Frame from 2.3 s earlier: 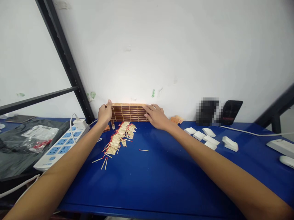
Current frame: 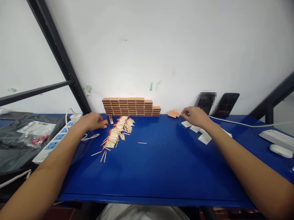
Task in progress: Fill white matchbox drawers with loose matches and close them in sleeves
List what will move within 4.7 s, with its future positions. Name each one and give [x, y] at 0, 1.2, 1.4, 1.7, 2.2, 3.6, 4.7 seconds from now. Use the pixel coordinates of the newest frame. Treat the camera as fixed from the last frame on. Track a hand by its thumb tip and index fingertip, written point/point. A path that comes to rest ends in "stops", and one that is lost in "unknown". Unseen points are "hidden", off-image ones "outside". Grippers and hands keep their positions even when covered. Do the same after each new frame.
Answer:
white matchbox drawer: [187, 124] [145, 127] [137, 126] [125, 120] [120, 117] [142, 133] [142, 133]
left hand: [108, 127]/[100, 125] [140, 135]/[140, 123] [134, 130]/[134, 121] [124, 124]/[122, 119] [120, 121]/[118, 116] [141, 138]/[140, 132] [141, 138]/[140, 131]
right hand: [181, 115]/[182, 116] [147, 131]/[145, 124] [139, 131]/[137, 125] [133, 120]/[133, 120] [122, 135]/[127, 138] [147, 133]/[148, 134] [147, 133]/[147, 135]

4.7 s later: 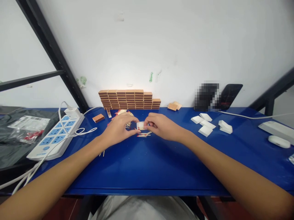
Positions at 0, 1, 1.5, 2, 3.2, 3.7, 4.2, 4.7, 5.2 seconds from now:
left hand: [140, 131]/[139, 124] [135, 128]/[134, 120] [137, 129]/[135, 122] [137, 129]/[135, 122] [140, 132]/[139, 124] [140, 132]/[139, 123] [136, 128]/[134, 120] stops
right hand: [146, 126]/[146, 129] [154, 135]/[153, 136] [153, 133]/[152, 134] unknown

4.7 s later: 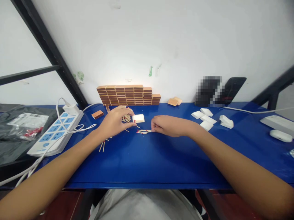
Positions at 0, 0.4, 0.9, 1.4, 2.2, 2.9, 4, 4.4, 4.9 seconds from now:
right hand: [156, 131]/[156, 133] [157, 131]/[157, 135] [154, 133]/[153, 137] [151, 136]/[151, 136] [150, 123]/[151, 126] [147, 119]/[149, 121] [146, 120]/[146, 121] [146, 118]/[146, 120] [147, 129]/[148, 129]

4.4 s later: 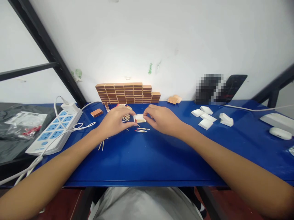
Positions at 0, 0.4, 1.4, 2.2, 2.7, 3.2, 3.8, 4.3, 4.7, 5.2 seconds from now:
small bunch of red-tipped matches: [142, 130] [142, 130] [142, 130] [142, 130] [142, 130] [142, 130] [139, 131] [142, 120] stops
right hand: [146, 116]/[146, 118] [147, 128]/[147, 128] [149, 125]/[150, 128] [147, 123]/[148, 126] [145, 119]/[144, 120] [144, 121]/[144, 121] [142, 130]/[143, 132] [144, 117]/[145, 117] [144, 119]/[144, 119] [143, 115]/[145, 116]

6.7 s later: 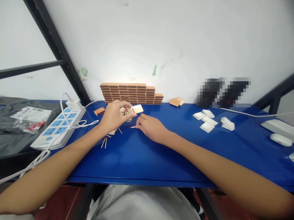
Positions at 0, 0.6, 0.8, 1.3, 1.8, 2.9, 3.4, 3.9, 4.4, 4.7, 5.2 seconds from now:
white matchbox drawer: [137, 109] [144, 119] [143, 117] [138, 113] [139, 116] [127, 103] stops
left hand: [136, 114]/[132, 109] [143, 124]/[140, 117] [142, 124]/[139, 116] [137, 119]/[135, 112] [137, 122]/[135, 114] [127, 107]/[124, 103] stops
right hand: [136, 125]/[138, 126] [146, 113]/[147, 114] [145, 114]/[147, 114] [148, 113]/[151, 114] [147, 116]/[147, 117] [123, 130]/[125, 132] [131, 121]/[132, 123] [133, 119]/[131, 120] [132, 118]/[127, 119] [129, 118]/[128, 118] [130, 125]/[131, 125]

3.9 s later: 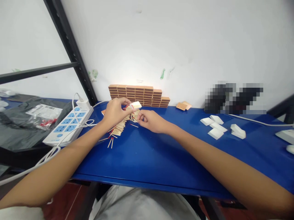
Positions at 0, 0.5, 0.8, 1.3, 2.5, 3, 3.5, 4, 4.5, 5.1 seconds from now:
white matchbox drawer: [136, 106] [135, 106] [135, 106] [136, 106] [136, 108] [137, 109] [144, 118] [136, 107] [133, 106] [133, 107]
left hand: [135, 110]/[132, 106] [135, 110]/[132, 106] [134, 110]/[132, 106] [135, 110]/[132, 106] [136, 112]/[131, 108] [138, 114]/[133, 109] [143, 123]/[140, 115] [134, 112]/[132, 107] [133, 111]/[129, 106] [134, 111]/[129, 106]
right hand: [140, 121]/[138, 121] [138, 120]/[133, 121] [136, 120]/[135, 120] [136, 126]/[137, 127] [114, 133]/[124, 137] [119, 146]/[124, 146] [146, 115]/[147, 117] [122, 128]/[121, 129] [116, 133]/[115, 132] [118, 137]/[119, 138]

